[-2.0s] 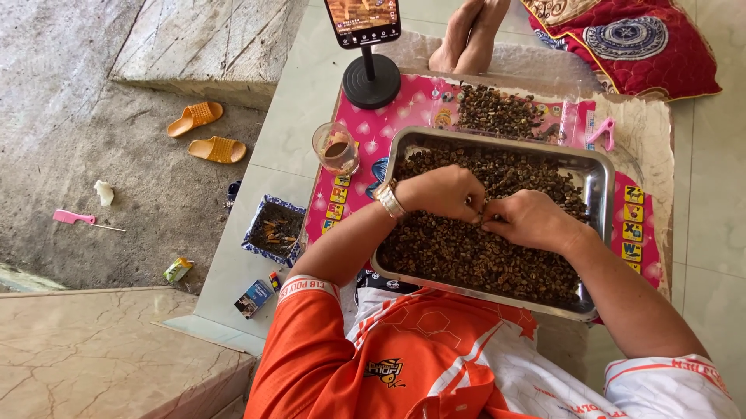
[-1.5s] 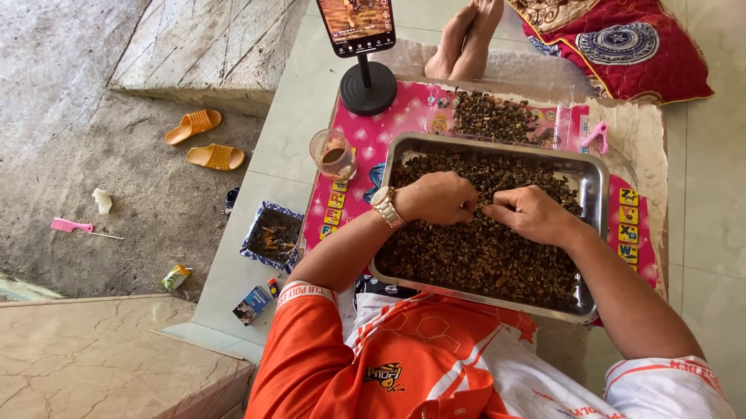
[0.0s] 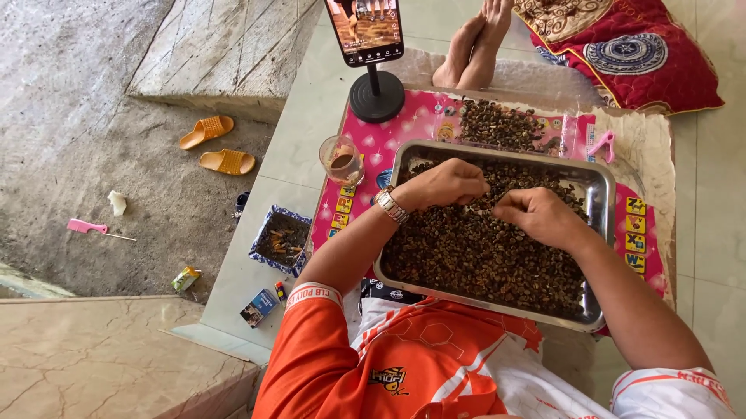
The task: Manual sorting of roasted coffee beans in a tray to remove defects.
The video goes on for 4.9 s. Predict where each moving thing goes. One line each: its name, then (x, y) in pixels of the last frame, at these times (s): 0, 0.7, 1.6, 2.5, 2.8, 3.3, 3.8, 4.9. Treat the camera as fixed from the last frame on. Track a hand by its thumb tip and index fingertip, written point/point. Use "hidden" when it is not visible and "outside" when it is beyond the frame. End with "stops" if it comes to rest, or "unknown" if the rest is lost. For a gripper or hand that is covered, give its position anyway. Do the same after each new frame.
left hand: (480, 188)/(478, 201) (472, 220)/(460, 220) (489, 208)/(482, 215) (478, 215)/(473, 215) (480, 195)/(473, 207) (492, 189)/(459, 198) (480, 198)/(468, 197) (478, 194)/(486, 195)
right hand: (494, 209)/(503, 225) (491, 239)/(496, 235) (490, 228)/(494, 221) (491, 226)/(498, 225) (490, 223)/(511, 229) (489, 220)/(495, 235) (486, 230)/(491, 206) (514, 198)/(508, 206)

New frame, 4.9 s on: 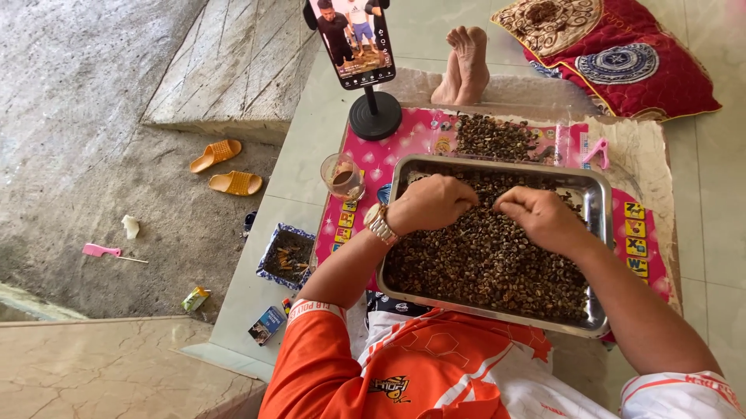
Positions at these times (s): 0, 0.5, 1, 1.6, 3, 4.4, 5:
left hand: (470, 205)/(478, 206) (469, 211)/(473, 217) (474, 220)/(465, 223) (469, 223)/(455, 231) (479, 176)/(471, 197) (467, 231)/(468, 206) (466, 232)/(455, 218)
right hand: (506, 208)/(501, 216) (491, 227)/(488, 215) (489, 229)/(486, 220) (488, 239)/(497, 239) (483, 228)/(501, 239) (520, 136)/(517, 135) (421, 297)/(434, 293)

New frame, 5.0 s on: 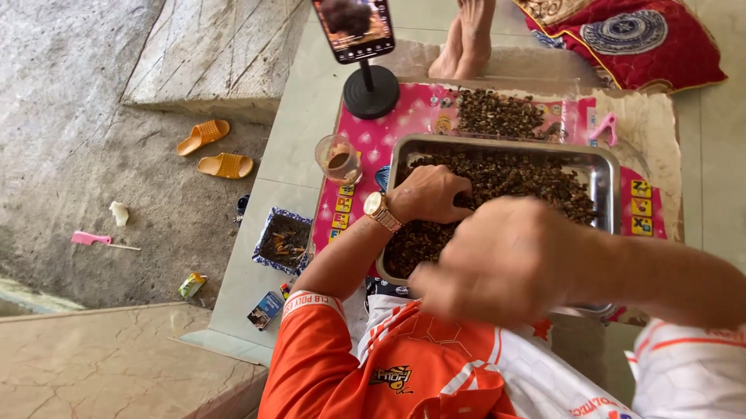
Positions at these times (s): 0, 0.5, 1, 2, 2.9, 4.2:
left hand: (466, 212)/(454, 198) (468, 222)/(459, 200) (461, 205)/(457, 203) (459, 219)/(455, 213) (458, 218)/(452, 206) (454, 208)/(445, 208)
right hand: (424, 288)/(437, 283) (466, 304)/(467, 311) (482, 232)/(487, 210) (482, 227)/(489, 207) (490, 203)/(491, 202) (527, 190)/(519, 193)

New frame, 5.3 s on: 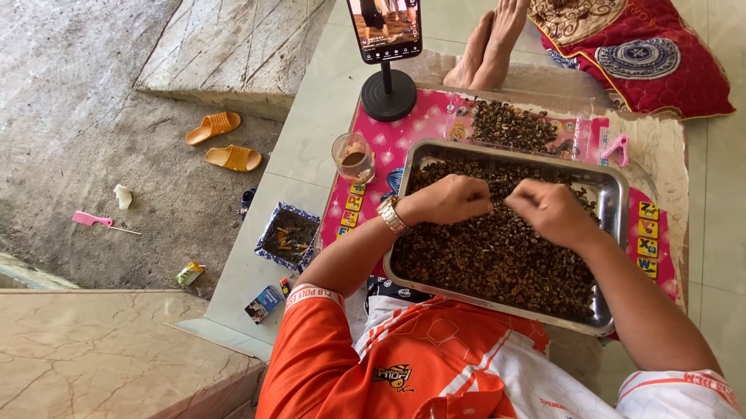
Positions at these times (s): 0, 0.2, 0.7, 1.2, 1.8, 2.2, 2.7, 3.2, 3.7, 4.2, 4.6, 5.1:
left hand: (486, 201)/(482, 206) (479, 177)/(477, 199) (489, 198)/(480, 202) (481, 219)/(471, 208) (473, 193)/(477, 201) (471, 227)/(462, 224) (483, 194)/(469, 212) (475, 233)/(467, 230) (488, 199)/(481, 206) (473, 231)/(467, 224) (480, 194)/(479, 203) (475, 232)/(469, 222)
right hand: (512, 200)/(516, 211) (543, 181)/(534, 196) (512, 187)/(525, 160) (495, 246)/(499, 228) (493, 237)/(493, 216) (495, 233)/(498, 229) (491, 233)/(493, 225) (502, 214)/(504, 223) (490, 248)/(487, 243) (540, 202)/(537, 207) (505, 212)/(506, 207) (509, 221)/(508, 217)

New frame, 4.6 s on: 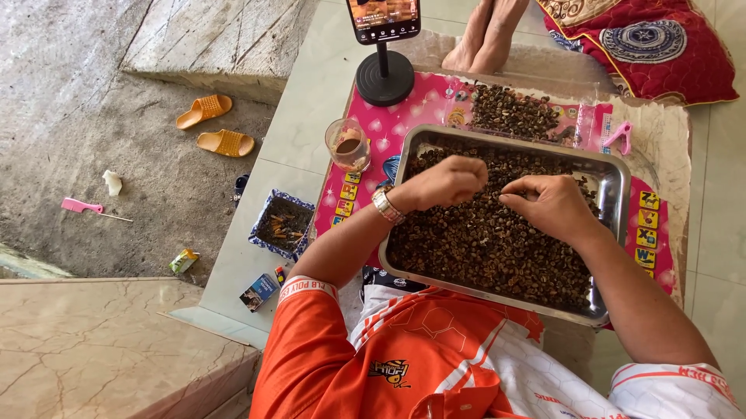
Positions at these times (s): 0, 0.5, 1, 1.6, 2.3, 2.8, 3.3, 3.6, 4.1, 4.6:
left hand: (479, 181)/(478, 192) (473, 220)/(466, 211) (483, 181)/(482, 194) (473, 209)/(467, 205) (477, 176)/(475, 188) (466, 241)/(461, 227) (488, 207)/(474, 210) (477, 215)/(468, 219) (466, 236)/(455, 230) (467, 231)/(457, 229)
right hand: (504, 200)/(505, 195) (506, 210)/(506, 206) (534, 180)/(538, 194) (494, 225)/(495, 211) (521, 187)/(514, 197) (484, 254)/(482, 237) (499, 224)/(503, 233) (525, 203)/(516, 214) (489, 245)/(487, 233) (512, 198)/(523, 215)

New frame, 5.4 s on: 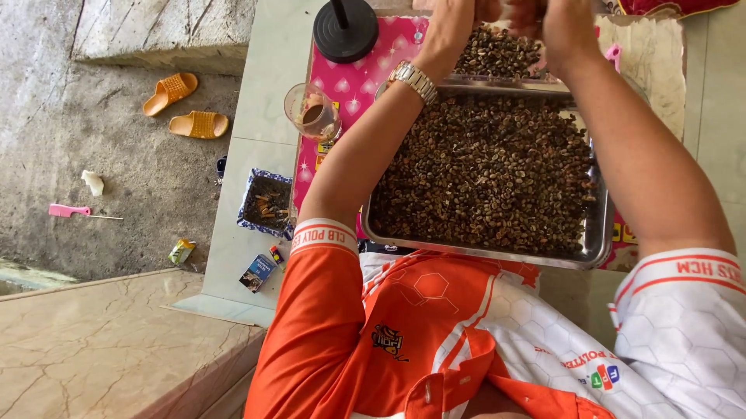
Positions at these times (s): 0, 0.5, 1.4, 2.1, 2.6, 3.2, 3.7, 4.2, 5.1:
roasted coffee beans: (483, 175) (483, 175) (474, 189) (472, 185) (475, 179) (472, 179) (470, 182) (473, 186) (469, 197)
left hand: outside/(481, 21) (431, 209)/(438, 189) (429, 192)/(441, 169) (435, 189)/(447, 163) (450, 177)/(449, 167) (467, 153)/(472, 151) (452, 135)/(475, 134) (463, 169)/(461, 160) (462, 172)/(463, 179)
right hand: outside/(518, 3) (506, 206)/(500, 176) (491, 206)/(487, 155) (476, 203)/(464, 145) (476, 190)/(475, 161) (483, 169)/(481, 169) (483, 148)/(488, 157) (479, 166)/(479, 156) (507, 182)/(505, 185)

